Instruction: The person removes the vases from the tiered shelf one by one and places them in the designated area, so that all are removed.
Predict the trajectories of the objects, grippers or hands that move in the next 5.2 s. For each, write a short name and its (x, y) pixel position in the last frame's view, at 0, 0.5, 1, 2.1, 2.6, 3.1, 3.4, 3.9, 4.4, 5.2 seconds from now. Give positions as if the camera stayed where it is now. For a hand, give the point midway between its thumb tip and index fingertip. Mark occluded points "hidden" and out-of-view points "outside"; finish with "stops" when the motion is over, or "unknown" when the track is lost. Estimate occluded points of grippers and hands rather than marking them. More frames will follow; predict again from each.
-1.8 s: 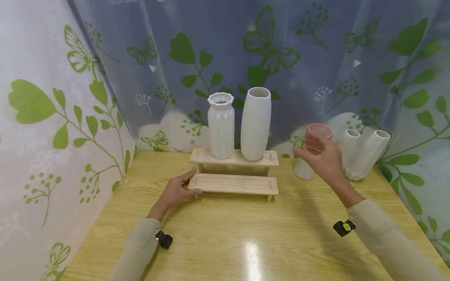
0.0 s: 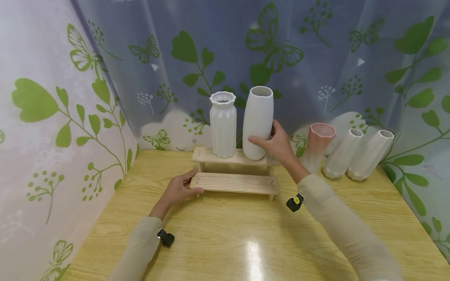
tall smooth white oval vase: (258, 123) (258, 123) (259, 124) (281, 133) (294, 140) (311, 144) (318, 146) (333, 152) (346, 162) (364, 166)
right hand: (256, 128) (256, 128) (256, 129) (275, 138) (287, 144) (302, 149) (308, 153) (323, 158) (336, 167) (352, 169)

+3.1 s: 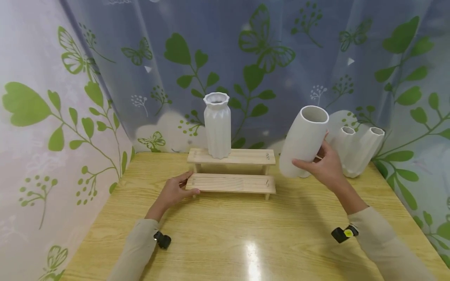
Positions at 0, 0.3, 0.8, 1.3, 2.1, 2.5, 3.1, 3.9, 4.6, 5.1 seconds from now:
tall smooth white oval vase: (304, 142) (311, 145) (326, 150) (339, 160) (356, 163) (361, 165) (366, 167) stops
right hand: (295, 148) (302, 152) (316, 157) (329, 164) (345, 166) (349, 166) (353, 169) (354, 170) (366, 176) (369, 177)

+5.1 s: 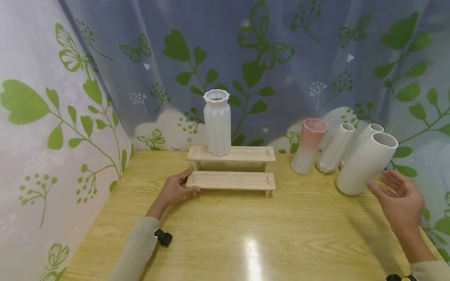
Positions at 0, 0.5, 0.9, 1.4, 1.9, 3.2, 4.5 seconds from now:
right hand: (368, 174) (347, 165) (330, 153) (304, 144) (275, 139) (222, 126) (219, 126)

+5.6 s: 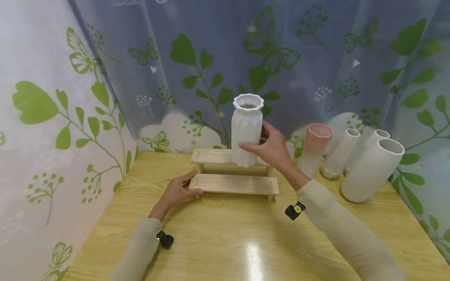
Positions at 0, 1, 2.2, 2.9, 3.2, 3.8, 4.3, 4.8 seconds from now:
ribbed white vase with scalloped rim: (247, 131) (286, 136) (315, 154) (324, 167) (326, 169) (330, 172) (331, 172) (333, 172)
right hand: (245, 133) (280, 139) (309, 156) (316, 167) (318, 169) (321, 170) (323, 170) (326, 170)

